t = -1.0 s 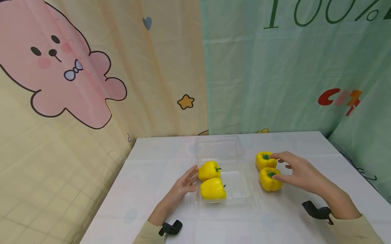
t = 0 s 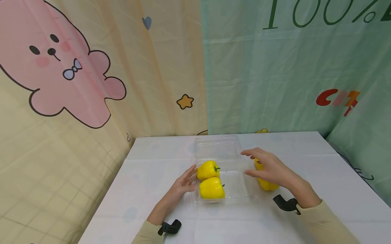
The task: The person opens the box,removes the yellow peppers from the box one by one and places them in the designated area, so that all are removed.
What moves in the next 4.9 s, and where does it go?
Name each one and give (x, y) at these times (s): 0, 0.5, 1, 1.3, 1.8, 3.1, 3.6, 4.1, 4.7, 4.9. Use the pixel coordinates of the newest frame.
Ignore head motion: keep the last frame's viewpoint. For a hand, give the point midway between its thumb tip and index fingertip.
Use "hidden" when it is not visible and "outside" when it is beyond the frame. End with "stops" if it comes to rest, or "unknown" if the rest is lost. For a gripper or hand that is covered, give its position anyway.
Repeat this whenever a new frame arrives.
yellow bell pepper: (208, 170) (208, 170) (208, 170) (208, 170) (208, 170) (210, 166) (211, 164) (214, 164) (217, 162) (220, 160)
right hand: (242, 164) (231, 164) (222, 164) (219, 165) (211, 168) (208, 164) (208, 163) (211, 164) (215, 160) (219, 160)

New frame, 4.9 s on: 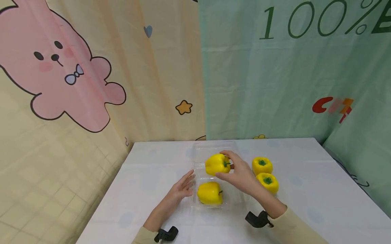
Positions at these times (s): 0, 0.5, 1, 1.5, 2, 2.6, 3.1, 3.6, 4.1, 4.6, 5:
yellow bell pepper: (218, 165) (227, 161) (236, 158) (245, 154) (258, 150) (278, 150) (286, 155) (290, 159) (287, 164) (285, 165) (283, 164)
right hand: (216, 164) (227, 160) (236, 157) (246, 153) (259, 148) (279, 148) (290, 152) (291, 157) (287, 162) (284, 162) (284, 159)

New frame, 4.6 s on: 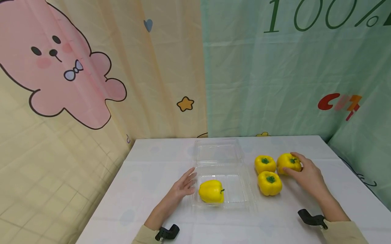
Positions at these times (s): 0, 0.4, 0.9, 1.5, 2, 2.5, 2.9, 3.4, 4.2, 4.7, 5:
right hand: (288, 161) (288, 158) (287, 155) (290, 154) (289, 150) (279, 148) (265, 150) (247, 155) (224, 172) (214, 182) (212, 188)

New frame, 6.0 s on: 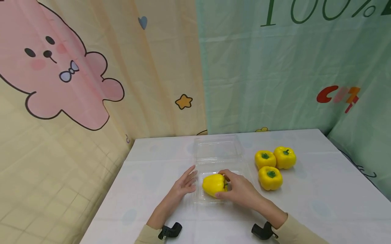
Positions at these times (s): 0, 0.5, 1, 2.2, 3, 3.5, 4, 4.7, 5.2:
yellow bell pepper: (215, 185) (217, 182) (221, 177) (240, 160) (256, 152) (274, 151) (293, 154) (301, 164) (298, 171)
right hand: (214, 186) (215, 183) (220, 177) (239, 160) (256, 152) (272, 150) (291, 153) (299, 163) (297, 170)

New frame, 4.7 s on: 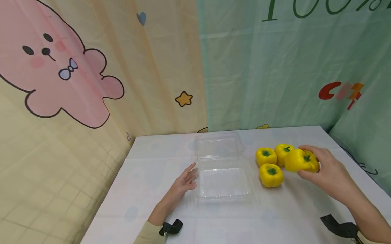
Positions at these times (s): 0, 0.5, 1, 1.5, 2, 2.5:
yellow bell pepper: (302, 161) (299, 168) (297, 172) (296, 171) (294, 171) (293, 171)
right hand: (300, 161) (298, 168) (295, 170) (294, 169) (291, 169) (289, 169)

